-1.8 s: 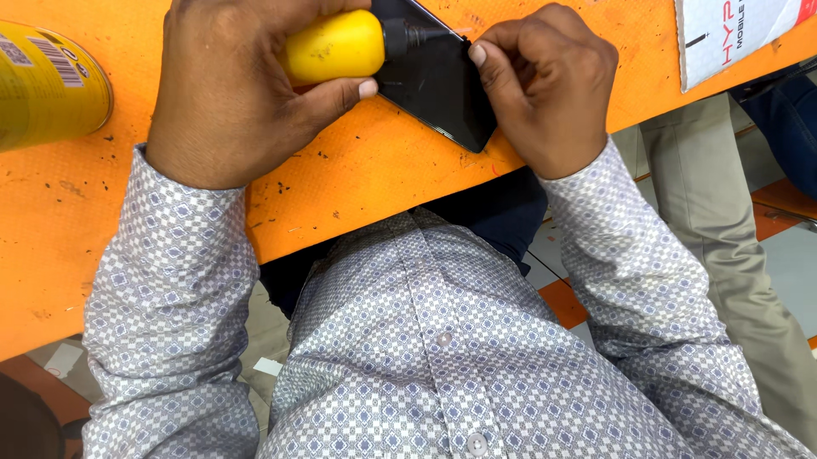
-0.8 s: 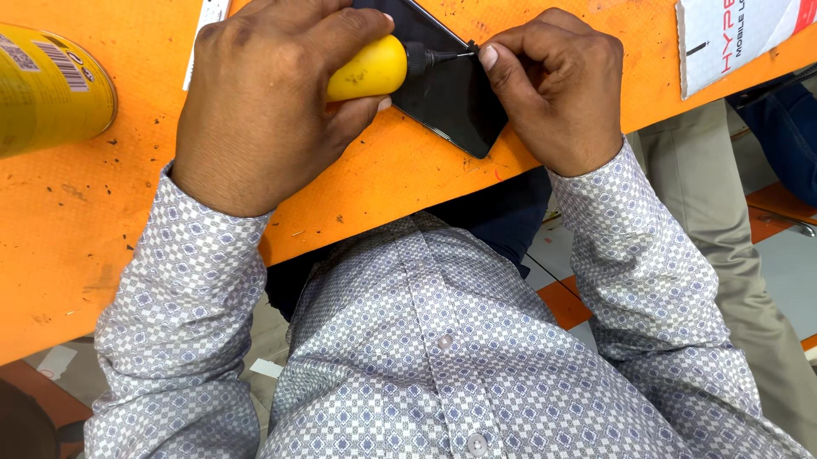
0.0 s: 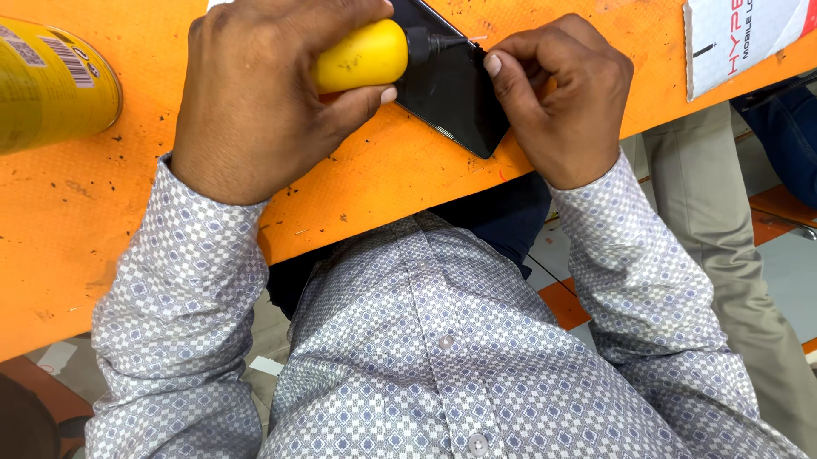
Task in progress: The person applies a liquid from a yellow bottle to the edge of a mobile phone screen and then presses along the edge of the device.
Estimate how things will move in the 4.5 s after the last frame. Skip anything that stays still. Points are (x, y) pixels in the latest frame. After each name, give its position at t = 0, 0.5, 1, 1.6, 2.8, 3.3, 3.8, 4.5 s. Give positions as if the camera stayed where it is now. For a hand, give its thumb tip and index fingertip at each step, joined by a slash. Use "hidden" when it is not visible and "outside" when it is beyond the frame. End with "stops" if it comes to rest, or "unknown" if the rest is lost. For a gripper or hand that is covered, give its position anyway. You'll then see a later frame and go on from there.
yellow squeeze bottle with black needle nozzle: (368, 54) (365, 51) (367, 62) (364, 54) (356, 53) (356, 57) (353, 47) (351, 45)
left hand: (374, 88)/(367, 18) (382, 88)/(368, 21) (370, 88)/(369, 26) (364, 91)/(362, 21) (371, 91)/(356, 26) (372, 93)/(356, 28) (373, 88)/(346, 28) (371, 88)/(344, 24)
right hand: (504, 60)/(510, 60) (488, 55)/(499, 61) (494, 53)/(494, 56) (499, 58)/(498, 49) (497, 46)/(497, 55) stops

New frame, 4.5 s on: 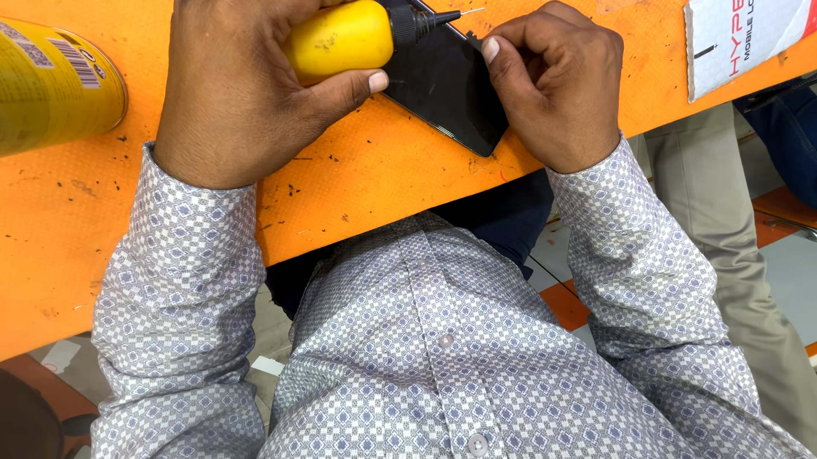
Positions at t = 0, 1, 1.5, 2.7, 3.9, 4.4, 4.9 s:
yellow squeeze bottle with black needle nozzle: (349, 37) (346, 39) (343, 42) (363, 52) (355, 52) (356, 53) (348, 34)
left hand: (369, 80)/(342, 16) (366, 84)/(339, 19) (366, 85)/(339, 21) (362, 83)/(360, 19) (366, 80)/(353, 17) (361, 82)/(355, 19) (374, 70)/(337, 20)
right hand: (499, 42)/(498, 54) (495, 57)/(498, 63) (479, 54)/(486, 60) (491, 39)/(487, 41) stops

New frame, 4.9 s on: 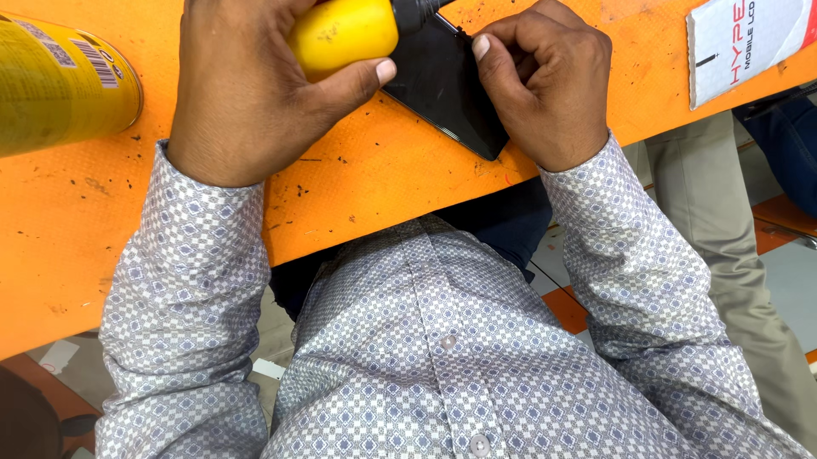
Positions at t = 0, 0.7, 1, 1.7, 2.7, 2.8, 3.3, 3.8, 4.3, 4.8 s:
yellow squeeze bottle with black needle nozzle: (352, 32) (345, 31) (345, 32) (347, 33) (358, 60) (349, 52) (338, 29) (341, 33) (346, 52) (340, 44)
left hand: (377, 69)/(341, 18) (372, 68)/(339, 9) (374, 68)/(338, 13) (375, 72)/(340, 13) (359, 87)/(352, 27) (356, 84)/(342, 23) (368, 63)/(347, 11) (371, 76)/(350, 12) (352, 84)/(344, 18) (350, 77)/(331, 13)
right hand: (490, 39)/(490, 46) (492, 39)/(489, 48) (491, 39)/(488, 49) (485, 33)/(489, 53) (486, 41)/(489, 48) (487, 45)/(489, 51) (473, 47)/(478, 49) (462, 28)/(468, 31) (477, 27)/(477, 27) (471, 28)/(475, 29)

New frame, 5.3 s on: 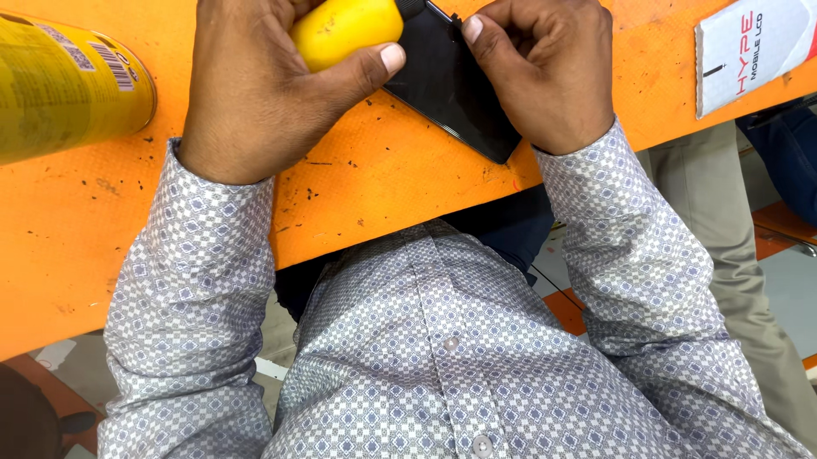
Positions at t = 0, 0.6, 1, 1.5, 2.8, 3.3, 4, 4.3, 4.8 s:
yellow squeeze bottle with black needle nozzle: (355, 27) (357, 28) (357, 30) (356, 29) (352, 5) stops
left hand: (386, 57)/(360, 13) (388, 62)/(359, 17) (387, 60)/(360, 10) (386, 63)/(360, 8) (390, 45)/outside (393, 41)/outside (390, 44)/outside (392, 40)/outside (390, 42)/outside

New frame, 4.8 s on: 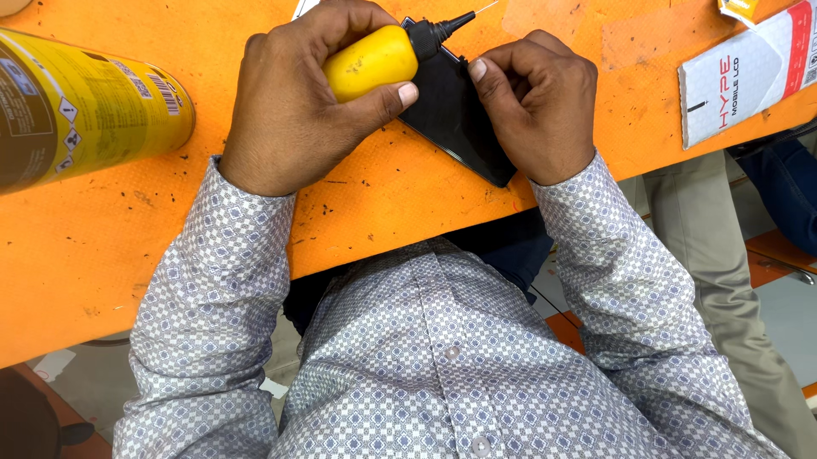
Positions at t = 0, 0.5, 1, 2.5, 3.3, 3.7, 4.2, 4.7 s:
yellow squeeze bottle with black needle nozzle: (378, 61) (386, 60) (384, 59) (367, 34) (359, 11) stops
left hand: (412, 89)/(393, 34) (415, 89)/(392, 30) (416, 91)/(396, 28) (398, 67)/outside (375, 39)/(328, 1) (440, 161)/(420, 46) (439, 170)/(427, 31) (443, 170)/(425, 31)
right hand: (477, 62)/(484, 70) (491, 64)/(494, 71) (485, 60)/(493, 69) (490, 80)/(498, 75) (556, 108)/(554, 105) (512, 102)/(512, 87) (494, 90)/(494, 90) (498, 93)/(503, 96)

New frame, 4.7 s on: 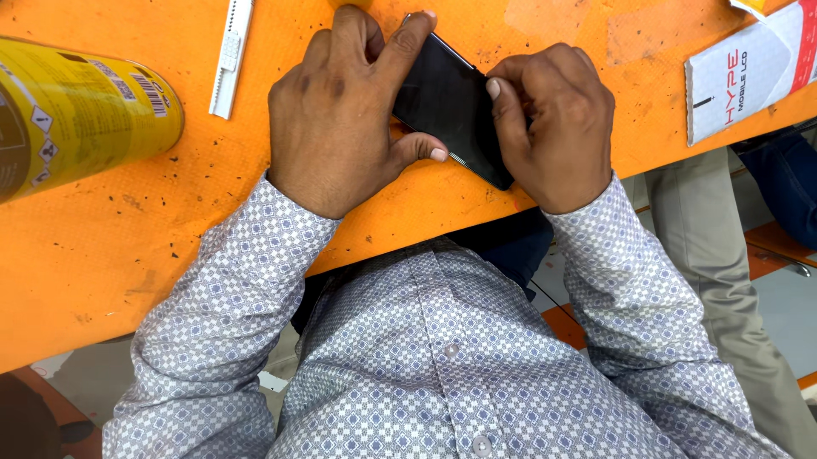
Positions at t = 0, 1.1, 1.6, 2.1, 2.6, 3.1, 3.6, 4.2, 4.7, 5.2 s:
right hand: (499, 82)/(504, 85) (501, 70)/(498, 74) (499, 83)/(499, 78) (508, 98)/(508, 90) (512, 88)/(506, 88) (507, 88)/(507, 91) (511, 86)/(507, 91) (509, 90)/(504, 87) (510, 85)/(507, 90) (504, 97)/(505, 96)

